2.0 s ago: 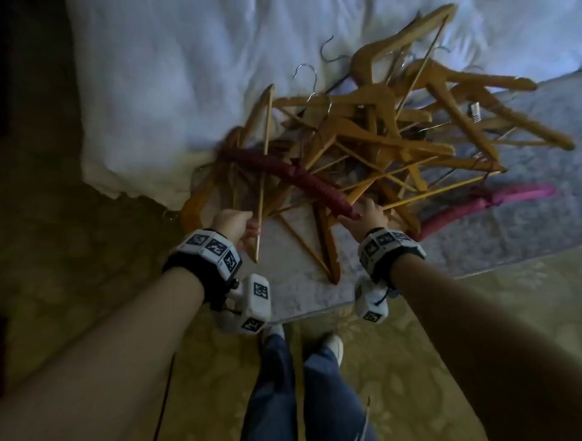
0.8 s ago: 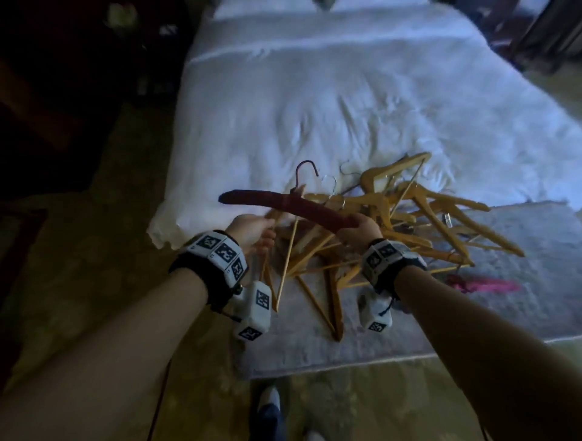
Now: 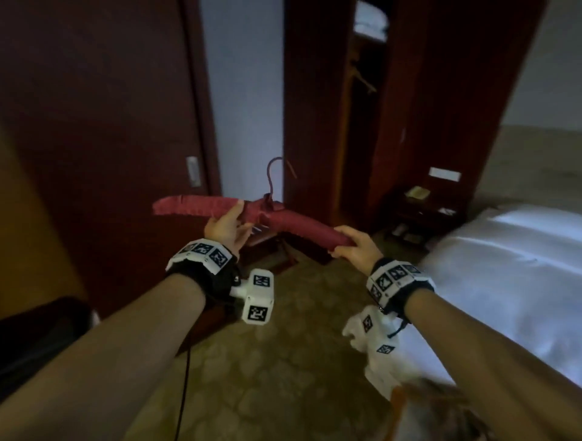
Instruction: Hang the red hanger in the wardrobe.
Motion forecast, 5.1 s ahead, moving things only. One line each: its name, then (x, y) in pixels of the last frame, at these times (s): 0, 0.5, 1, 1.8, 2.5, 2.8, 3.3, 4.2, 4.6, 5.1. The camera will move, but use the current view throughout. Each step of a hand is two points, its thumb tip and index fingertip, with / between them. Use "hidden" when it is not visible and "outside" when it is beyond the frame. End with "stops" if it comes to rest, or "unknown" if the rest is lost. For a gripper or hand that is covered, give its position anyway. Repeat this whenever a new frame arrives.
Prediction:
dark red padded hanger: (264, 213) outside outside outside outside outside outside outside outside hidden
left hand: (245, 201)/(242, 209) outside outside outside outside outside outside outside outside (129, 140)/(127, 145)
right hand: (332, 257)/(326, 239) (36, 229)/(46, 199) outside outside outside outside outside outside outside (169, 152)/(152, 155)

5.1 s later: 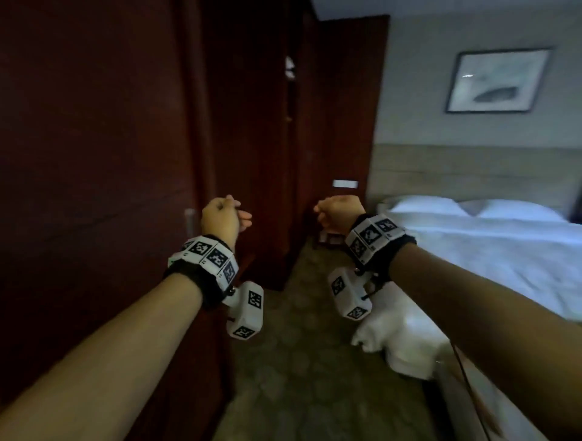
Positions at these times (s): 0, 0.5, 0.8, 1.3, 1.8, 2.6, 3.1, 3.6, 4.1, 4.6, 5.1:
pinkish red padded hanger: hidden outside outside outside outside outside outside outside (521, 233) outside hidden
left hand: (226, 198)/(238, 205) (495, 219)/(505, 227) (580, 221)/outside outside outside outside outside outside (563, 267)/(556, 261) outside unknown
right hand: (322, 203)/(320, 211) outside outside outside outside outside outside outside outside outside unknown

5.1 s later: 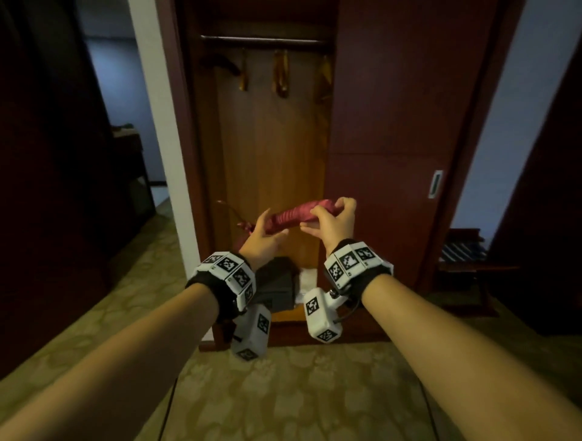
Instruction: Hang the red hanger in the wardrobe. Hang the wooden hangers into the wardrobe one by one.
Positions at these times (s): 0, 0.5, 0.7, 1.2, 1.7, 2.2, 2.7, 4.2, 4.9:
pinkish red padded hanger: (268, 225) (229, 175) (223, 160) (220, 112) (222, 83) (219, 67) (219, 70) hidden hidden
left hand: (289, 232)/(271, 209) (237, 188)/(237, 173) (229, 172)/(230, 163) (217, 139)/(218, 134) (212, 112)/(212, 106) (217, 98)/(215, 92) (217, 100)/(215, 95) (391, 164)/(396, 157) outside
right hand: (314, 213)/(331, 203) (253, 176)/(252, 174) (245, 157)/(246, 157) (232, 117)/(234, 111) (225, 84)/(232, 79) (225, 72)/(230, 64) (229, 84)/(235, 77) (417, 149)/(409, 147) outside

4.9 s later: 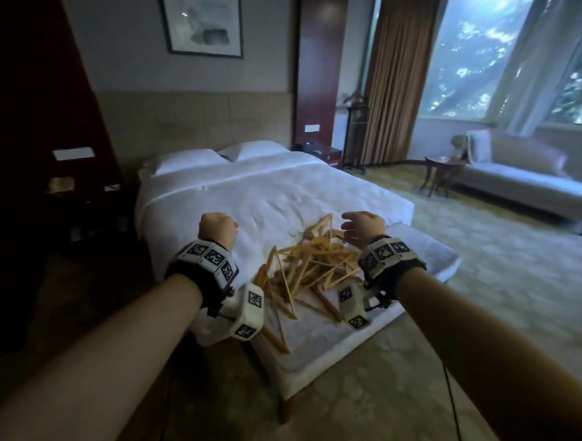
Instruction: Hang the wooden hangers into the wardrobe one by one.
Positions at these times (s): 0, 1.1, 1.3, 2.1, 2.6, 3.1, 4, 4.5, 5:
orange-brown wooden hanger: (266, 314) (266, 314) (266, 314) (238, 263) (185, 183) (11, 180) hidden hidden hidden
left hand: (224, 222)/(233, 224) (228, 313)/(226, 311) (230, 327)/(228, 326) (220, 277)/(221, 278) (189, 194)/(196, 198) (72, 198)/(50, 196) unknown
right hand: (346, 218)/(340, 218) (281, 315)/(287, 316) (275, 325)/(280, 333) (251, 260)/(250, 265) (220, 187)/(218, 189) (105, 194)/(97, 201) unknown

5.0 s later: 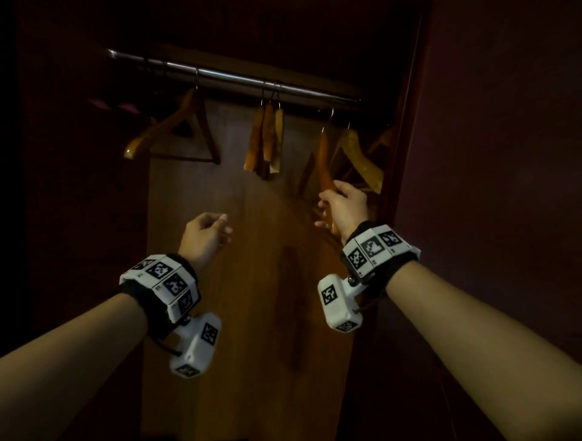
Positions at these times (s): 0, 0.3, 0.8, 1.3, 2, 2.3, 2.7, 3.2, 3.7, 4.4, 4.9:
orange-brown wooden hanger: (321, 173) (317, 149) (308, 138) (305, 146) stops
left hand: (224, 213)/(227, 218) (227, 197)/(231, 200) (222, 185)/(226, 188) (228, 199)/(233, 200) (433, 258)/(449, 268) outside unknown
right hand: (322, 194)/(335, 179) (313, 169)/(328, 157) (302, 156)/(316, 146) (305, 150)/(305, 156) (520, 221)/(506, 235) unknown

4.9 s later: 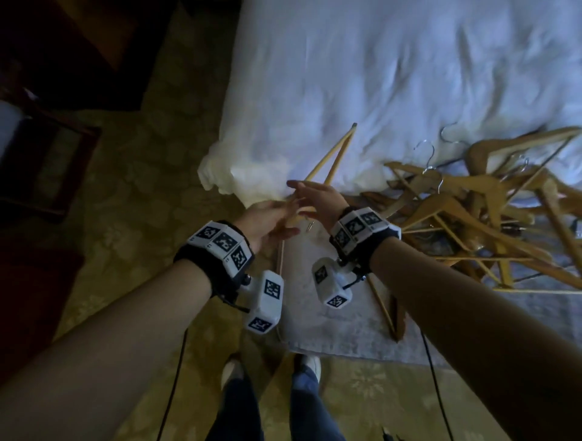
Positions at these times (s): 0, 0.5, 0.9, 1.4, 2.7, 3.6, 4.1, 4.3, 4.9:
light wooden hanger: (320, 177) (15, 60) hidden hidden hidden hidden hidden hidden hidden
left hand: (297, 202)/(299, 205) outside unknown
right hand: (296, 186)/(286, 186) (65, 154)/(105, 172) unknown

